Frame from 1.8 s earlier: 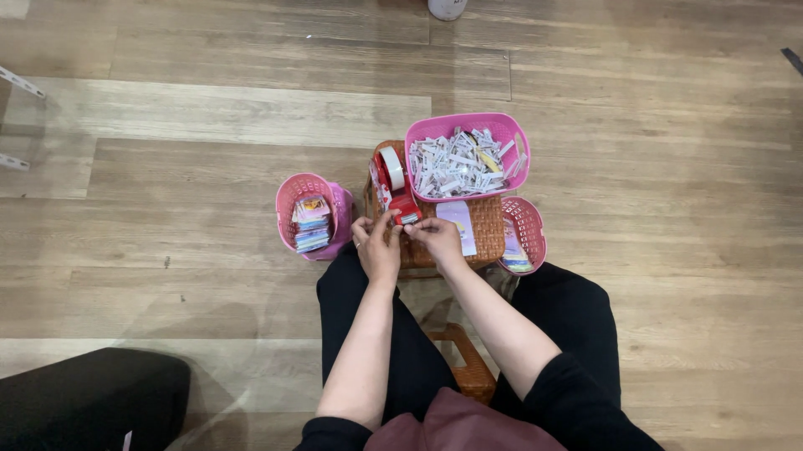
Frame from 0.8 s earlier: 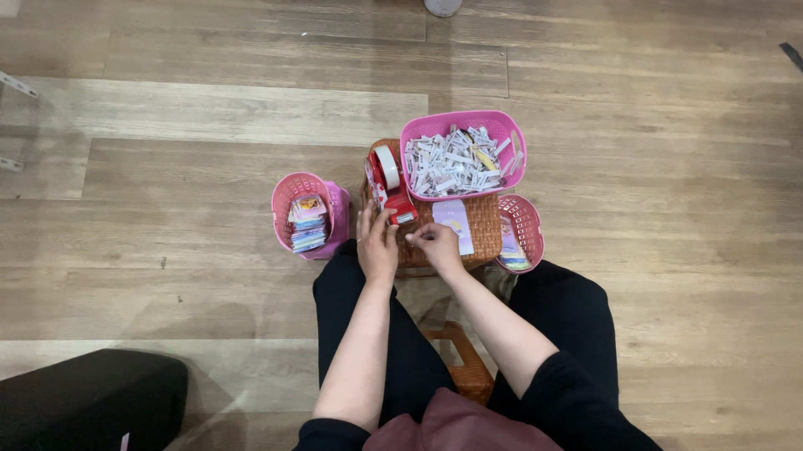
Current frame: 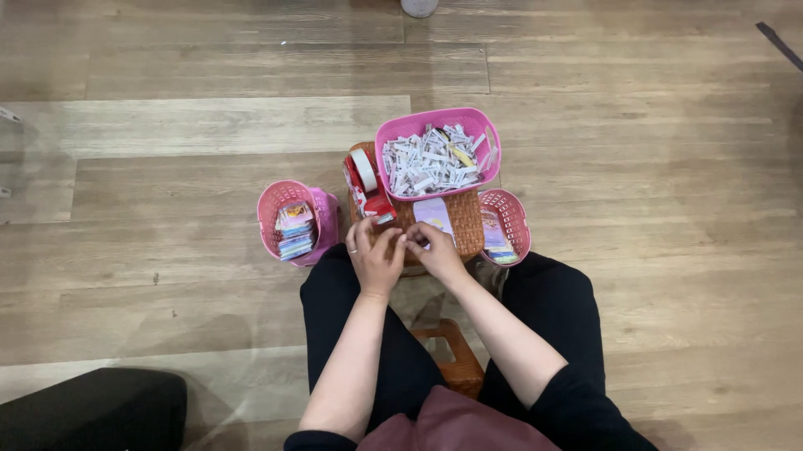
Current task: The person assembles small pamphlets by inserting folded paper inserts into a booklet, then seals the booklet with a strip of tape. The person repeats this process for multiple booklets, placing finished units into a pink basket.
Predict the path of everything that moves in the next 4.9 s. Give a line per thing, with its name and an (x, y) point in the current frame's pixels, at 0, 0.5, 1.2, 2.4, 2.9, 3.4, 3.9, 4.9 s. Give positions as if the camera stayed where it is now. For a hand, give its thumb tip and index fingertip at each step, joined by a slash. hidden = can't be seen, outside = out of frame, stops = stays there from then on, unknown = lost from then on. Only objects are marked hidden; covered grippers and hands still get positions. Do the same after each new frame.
piece of clear tape: (404, 239) (422, 255) (426, 258) (426, 234) stops
left hand: (404, 236)/(397, 233) (422, 251)/(419, 251) (426, 254)/(421, 254) (420, 248)/(420, 232) (417, 248)/(416, 233) (420, 243)/(419, 236) stops
right hand: (404, 244)/(406, 234) (422, 260)/(422, 252) (424, 259)/(427, 254) (435, 235)/(436, 231) (430, 236)/(431, 232) (430, 235)/(431, 232) (430, 234)/(432, 233) (431, 237)/(441, 221)

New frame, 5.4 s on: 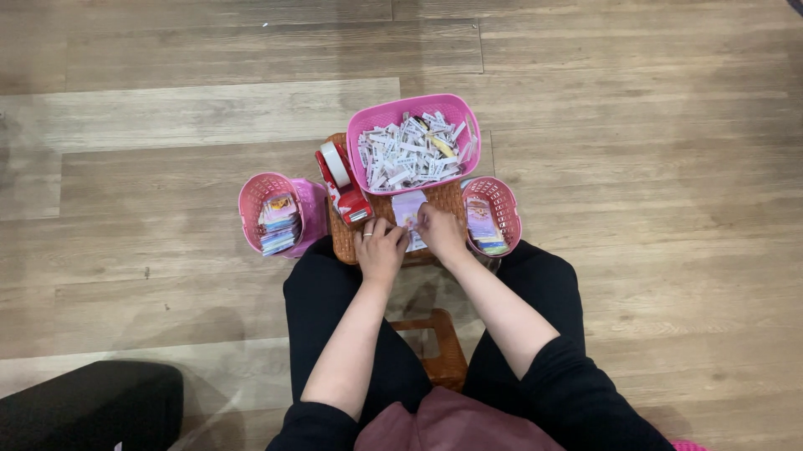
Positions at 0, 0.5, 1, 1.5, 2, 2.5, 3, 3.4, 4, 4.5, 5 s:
left hand: (406, 234)/(402, 237) (406, 236)/(402, 237) (405, 236)/(402, 237) (404, 239)/(406, 232) (403, 236)/(404, 233) (403, 238)/(402, 233) (402, 235)/(402, 232) (413, 233)/(413, 228) (398, 235)/(403, 231) (398, 248)/(408, 241) (401, 259)/(412, 243)
right hand: (416, 227)/(421, 223) (415, 232)/(412, 226) (414, 232)/(412, 227) (419, 231)/(419, 226) (412, 233)/(417, 231) (412, 230)/(413, 228) (420, 230)/(419, 226) (423, 234)/(420, 229) (426, 232)/(419, 229) (429, 247)/(417, 236) (433, 264)/(420, 244)

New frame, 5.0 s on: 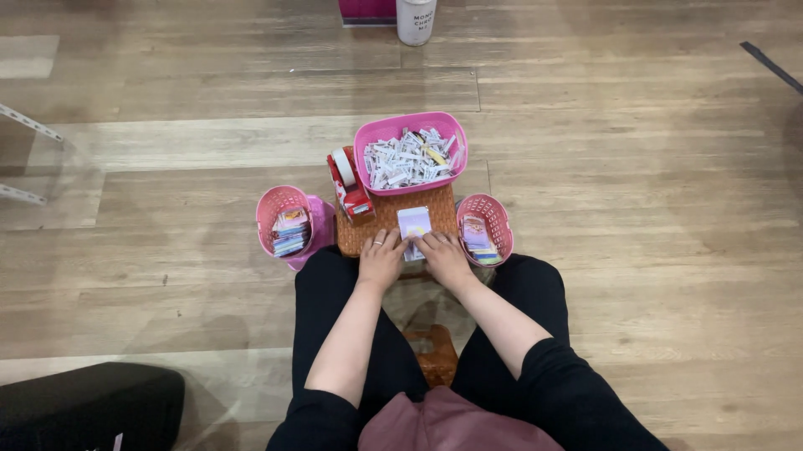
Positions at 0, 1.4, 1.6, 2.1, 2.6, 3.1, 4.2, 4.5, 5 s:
lilac printed booklet: (415, 233) (358, 224) (311, 223) (258, 230) (286, 234) (305, 235) (287, 216) (283, 209) (297, 211)
left hand: (399, 256)/(409, 241) (331, 234)/(333, 229) (286, 242)/(287, 237) (248, 246)/(244, 241) (274, 239)/(268, 235) (287, 232)/(280, 233) (273, 215)/(265, 206) (288, 201)/(279, 189) (410, 204)/(411, 188)
right hand: (428, 261)/(416, 241) (378, 220)/(367, 219) (344, 224)/(337, 217) (272, 238)/(262, 235) (290, 240)/(282, 232) (310, 231)/(305, 224) (284, 218)/(280, 206) (292, 203)/(283, 189) (424, 196)/(418, 186)

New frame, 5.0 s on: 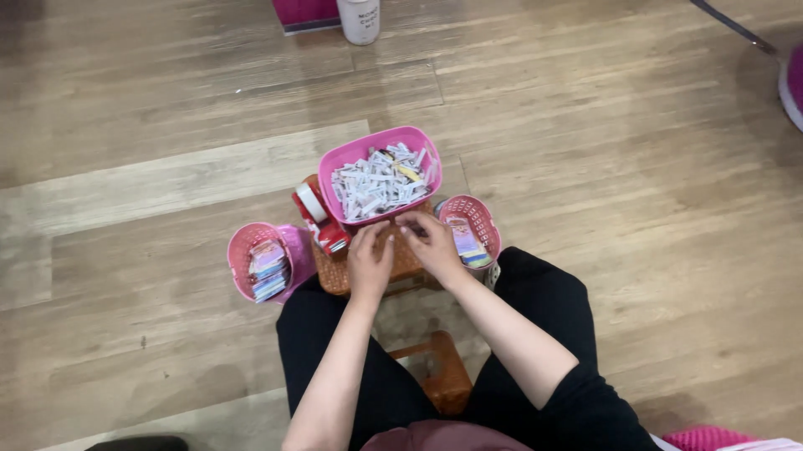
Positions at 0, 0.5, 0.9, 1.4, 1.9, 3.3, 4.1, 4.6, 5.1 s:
lilac printed booklet: (462, 237) (462, 237) (462, 237) (462, 237) (460, 241) (461, 240) (472, 216) (455, 247) (388, 264)
left hand: (390, 238)/(388, 222) (457, 244)/(462, 233) (468, 253)/(466, 248) (456, 251)/(453, 245) (459, 244)/(455, 236) (455, 241)/(451, 236) (472, 240)/(475, 215) (438, 241)/(436, 236) (373, 272)/(365, 264)
right hand: (403, 228)/(396, 219) (472, 234)/(471, 228) (474, 259)/(470, 251) (468, 255)/(461, 240) (465, 256)/(461, 255) (458, 262)/(456, 246) (482, 212)/(478, 201) (468, 226)/(481, 213) (408, 266)/(403, 254)

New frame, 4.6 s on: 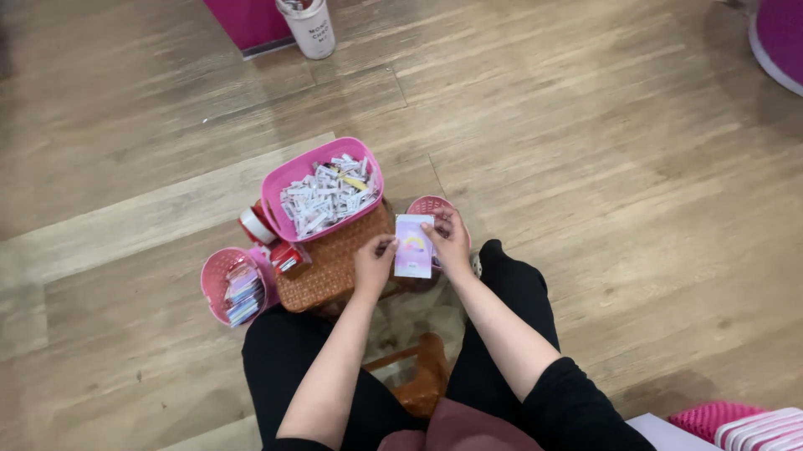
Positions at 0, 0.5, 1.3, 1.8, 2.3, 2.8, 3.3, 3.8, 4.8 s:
lilac printed booklet: (414, 246) (353, 270) (347, 263) stops
small white paper strip: hidden hidden hidden hidden hidden hidden hidden (303, 219) (305, 244)
left hand: (397, 242)/(395, 238) (340, 280)/(331, 273) (319, 251)/(313, 241) (316, 246)/(303, 237) (308, 247)/(303, 238) (308, 250)/(302, 238) (309, 250)/(303, 237) (307, 247)/(291, 233) (298, 248)/(297, 251)
right hand: (423, 223)/(435, 209) (372, 270)/(366, 259) (341, 230)/(338, 226) (318, 218)/(314, 207) (318, 208)/(312, 214) (316, 226)/(307, 219) (311, 221)/(311, 215) (310, 224)/(307, 213) (310, 243)/(309, 233)

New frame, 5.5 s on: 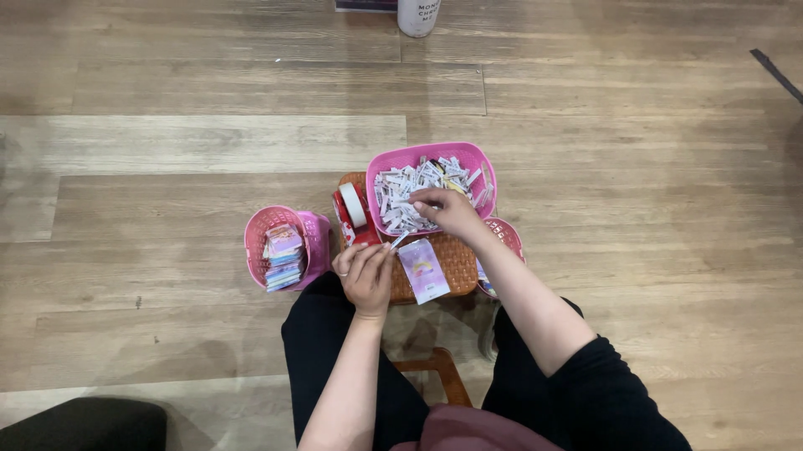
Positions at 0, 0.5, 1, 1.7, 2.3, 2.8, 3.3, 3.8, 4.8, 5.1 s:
small white paper strip: (399, 241) (409, 246) (438, 273) (428, 277) stops
left hand: (393, 248)/(391, 246) (403, 256)/(399, 254) (436, 284)/(433, 281) (421, 283)/(421, 281) (418, 286)/(418, 284) stops
right hand: (415, 206)/(410, 198) (415, 235)/(411, 225) (443, 259)/(436, 255) (433, 278)/(432, 270) stops

